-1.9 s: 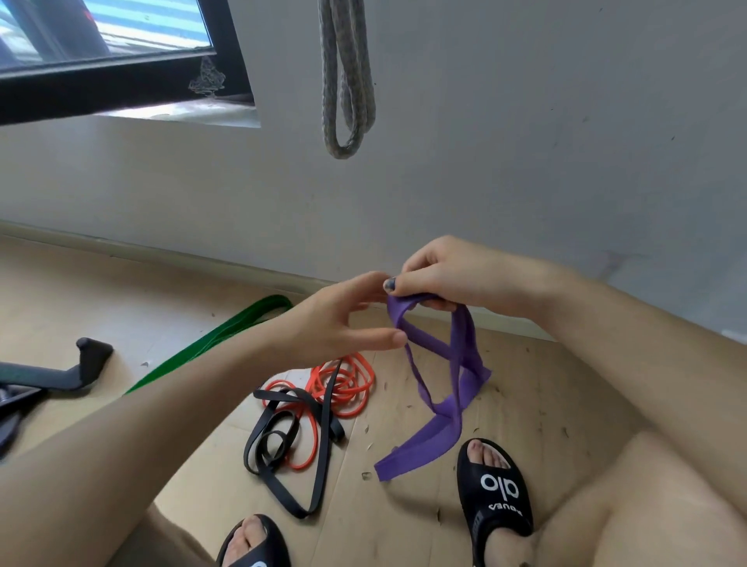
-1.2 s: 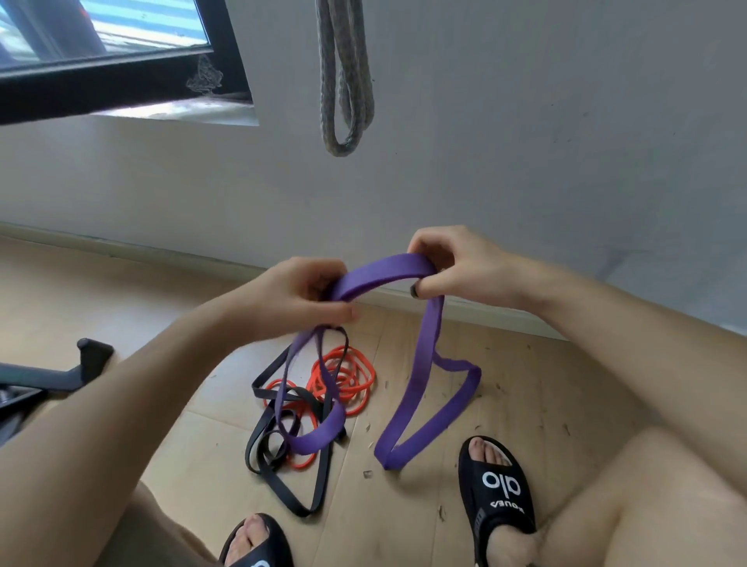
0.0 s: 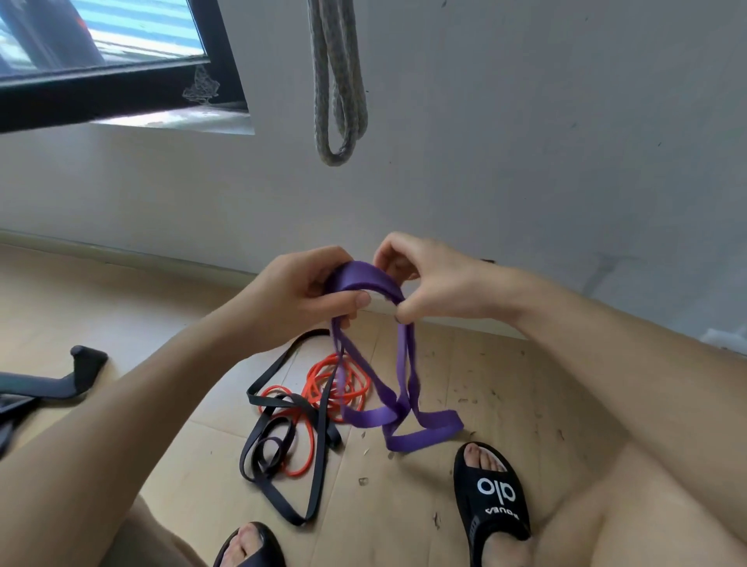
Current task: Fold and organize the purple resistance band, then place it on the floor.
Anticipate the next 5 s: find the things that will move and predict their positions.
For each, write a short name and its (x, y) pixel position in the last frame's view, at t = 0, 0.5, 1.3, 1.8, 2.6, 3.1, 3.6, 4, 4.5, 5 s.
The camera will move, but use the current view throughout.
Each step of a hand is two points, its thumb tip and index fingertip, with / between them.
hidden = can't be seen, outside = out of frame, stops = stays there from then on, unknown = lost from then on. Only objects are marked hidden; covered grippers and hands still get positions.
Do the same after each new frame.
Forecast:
purple resistance band: (368, 275) (373, 277) (353, 261) (355, 263) (334, 279) (345, 280) (356, 284) (377, 273) (390, 281) (373, 312)
left hand: (367, 301)/(358, 289) (376, 308)/(365, 290) (354, 307)/(339, 293) (368, 285)/(358, 265) (371, 210)/(352, 203) (382, 211)/(363, 201) (395, 206)/(374, 194) (339, 177)/(326, 179) (270, 212)/(273, 224) (384, 362)/(369, 309)
right hand: (391, 320)/(371, 275) (378, 307)/(362, 255) (367, 301)/(371, 286) (361, 334)/(342, 282) (328, 297)/(344, 250) (341, 303)/(355, 243) (312, 301)/(339, 250) (358, 284)/(358, 265) (379, 293)/(380, 296) (373, 323)/(366, 312)

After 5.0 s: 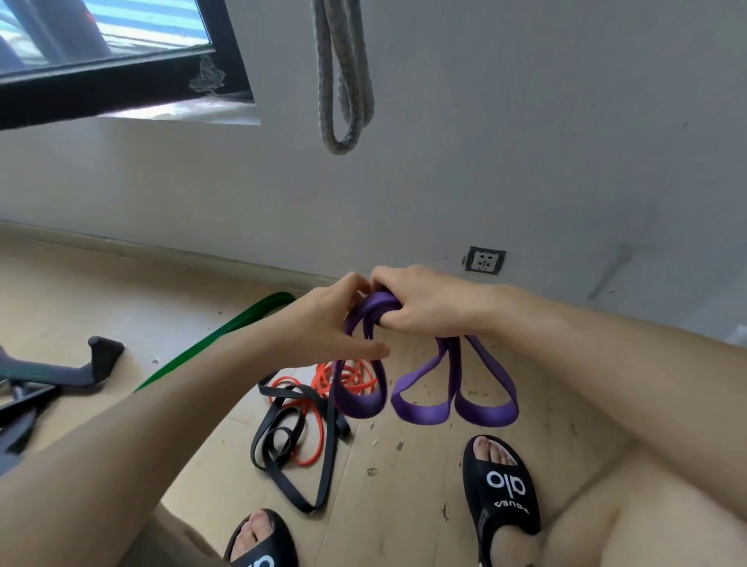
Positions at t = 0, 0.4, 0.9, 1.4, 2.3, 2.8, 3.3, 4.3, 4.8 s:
purple resistance band: (379, 304) (383, 299) (364, 270) (363, 294) (366, 297) (360, 317) (339, 333) (249, 347) (247, 353)
left hand: (390, 355)/(375, 301) (381, 314)/(376, 301) (319, 279)/(321, 268) (296, 299)/(301, 293) (287, 306)/(283, 303) (254, 325)/(269, 323) (256, 360)/(249, 369) (205, 388)/(198, 388) (221, 391)/(203, 389)
right hand: (379, 315)/(372, 304) (398, 330)/(385, 307) (400, 313)/(400, 293) (422, 330)/(415, 307) (454, 317)/(440, 308) (460, 330)/(443, 325) (436, 330)/(433, 332) (299, 317)/(299, 315) (298, 321)/(299, 308)

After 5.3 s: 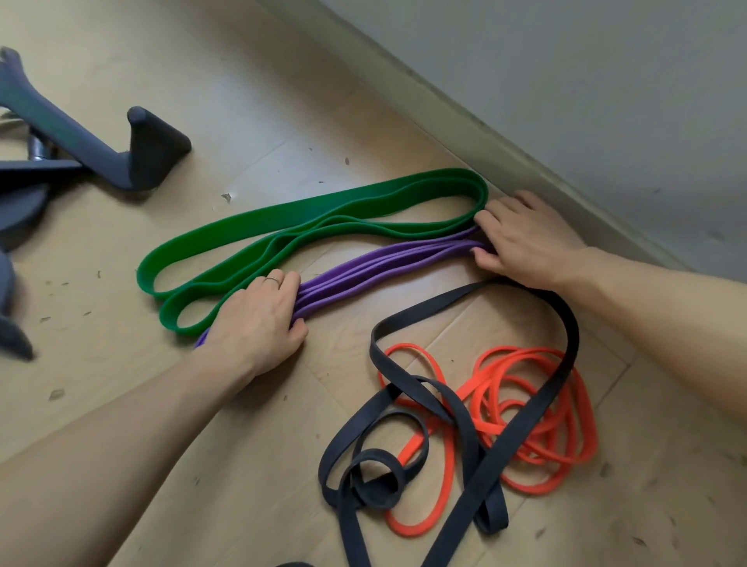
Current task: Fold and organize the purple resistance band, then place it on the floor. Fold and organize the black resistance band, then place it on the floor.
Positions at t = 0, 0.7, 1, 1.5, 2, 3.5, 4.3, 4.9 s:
purple resistance band: (368, 269) (372, 272) (372, 275) (383, 275) (391, 282) hidden hidden hidden
black resistance band: (432, 409) (432, 409) (432, 409) (432, 409) (432, 409) (447, 451) hidden hidden
left hand: (310, 314)/(299, 289) (319, 313)/(304, 287) (323, 307)/(312, 286) (321, 301)/(313, 293) (327, 311)/(320, 292) (409, 393)/(414, 409) unknown
right hand: (472, 252)/(494, 236) (470, 264)/(483, 220) (475, 275)/(486, 225) (487, 252)/(498, 235) (496, 261)/(490, 245) (643, 384)/(633, 367) unknown

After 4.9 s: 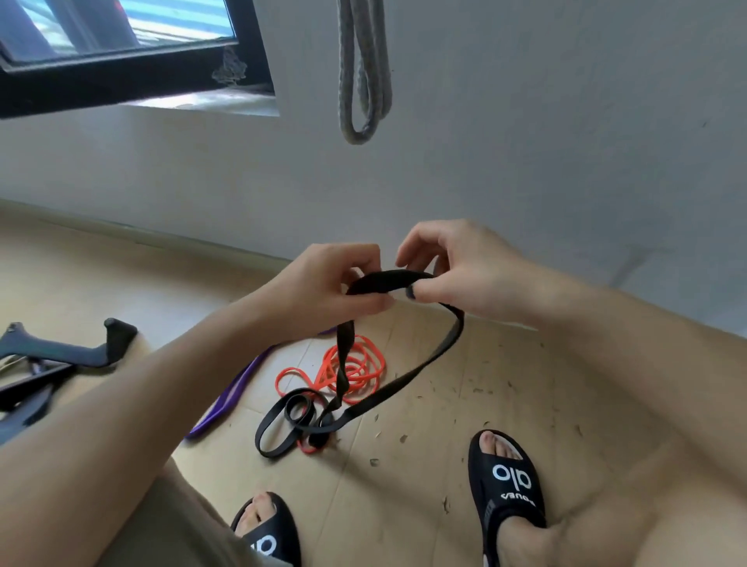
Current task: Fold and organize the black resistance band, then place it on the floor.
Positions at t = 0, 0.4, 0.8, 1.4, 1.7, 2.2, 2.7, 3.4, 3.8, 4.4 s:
black resistance band: (347, 333) (351, 330) (362, 328) (356, 326) (360, 332) (356, 325) (342, 320) (348, 333) (353, 324) (358, 330)
left hand: (388, 298)/(372, 294) (392, 305)/(396, 276) (410, 301)/(411, 290) (394, 286)/(396, 278) (392, 289)/(380, 282) (392, 290)/(391, 278) (387, 278)/(379, 280) (391, 288)/(397, 284) (392, 266)/(394, 282) (397, 301)/(391, 299)
right hand: (408, 287)/(397, 263) (386, 260)/(378, 244) (385, 234)/(386, 224) (421, 233)/(413, 218) (407, 236)/(407, 243) (396, 260)/(408, 249) (389, 208)/(403, 202) (383, 241)/(406, 252) (410, 232)/(419, 225) (393, 231)/(402, 240)

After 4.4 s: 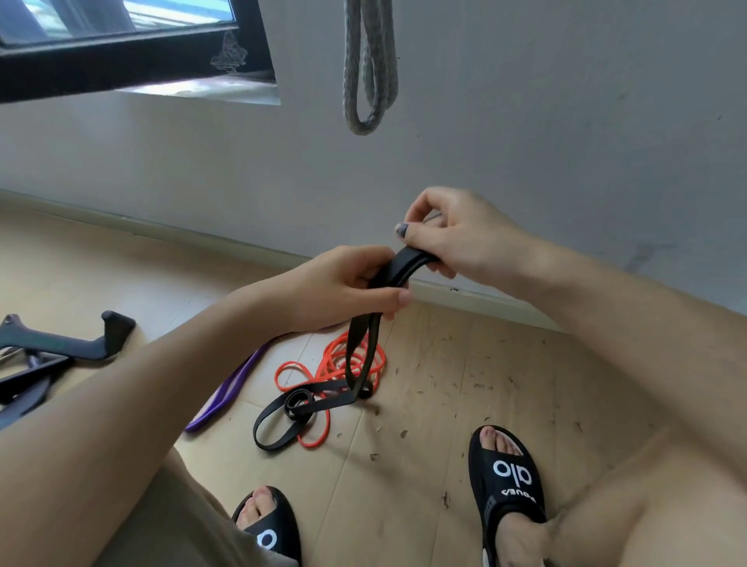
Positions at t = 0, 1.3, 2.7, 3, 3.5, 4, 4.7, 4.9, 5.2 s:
black resistance band: (362, 327) (375, 336) (355, 326) (375, 269) (374, 277) (372, 284) (363, 277) (372, 277) (370, 252)
left hand: (402, 298)/(396, 296) (411, 313)/(403, 295) (391, 301)/(387, 292) (383, 298)/(370, 297) (384, 296)/(370, 297) (381, 317)/(367, 314) (380, 296)/(376, 292) (387, 316)/(377, 305) (386, 291)/(369, 289)
right hand: (399, 226)/(409, 236) (381, 219)/(393, 236) (376, 240)/(390, 240) (420, 204)/(431, 210) (395, 231)/(422, 275) (397, 209)/(421, 244) (379, 227)/(405, 271) (377, 214)/(407, 252) (398, 191)/(432, 226)

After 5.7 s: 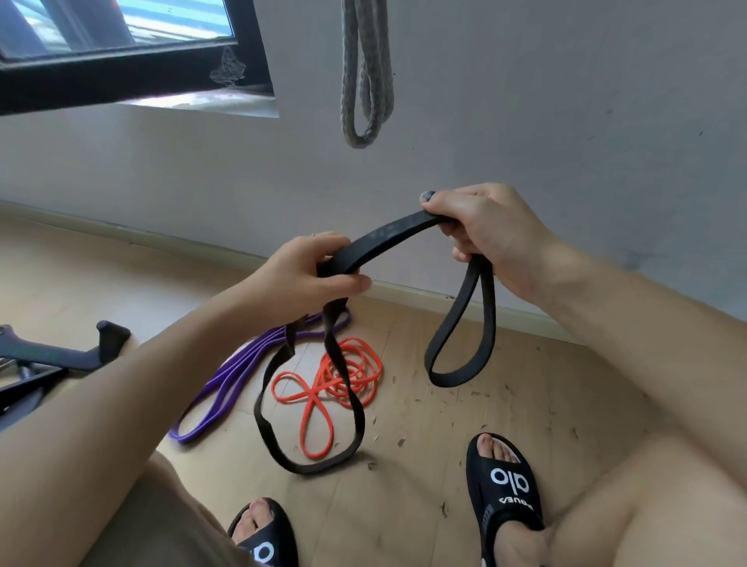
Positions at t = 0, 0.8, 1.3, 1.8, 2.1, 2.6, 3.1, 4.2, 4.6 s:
black resistance band: (371, 246) (379, 267) (383, 283) (385, 272) (397, 280) (378, 287) (376, 296) (375, 281) (398, 300)
left hand: (372, 283)/(359, 279) (374, 293)/(362, 297) (393, 303)/(384, 295) (374, 326)/(353, 325) (373, 294)/(354, 302) (382, 303)/(365, 306) (366, 315)/(352, 316) (363, 327)/(350, 319) (374, 315)/(357, 315)
right hand: (421, 198)/(452, 229) (437, 218)/(458, 247) (369, 251)/(391, 294) (412, 221)/(442, 238) (427, 247)/(432, 283) (387, 281)/(410, 303) (385, 286)/(398, 305) (382, 251)/(416, 276) (370, 255)/(381, 302)

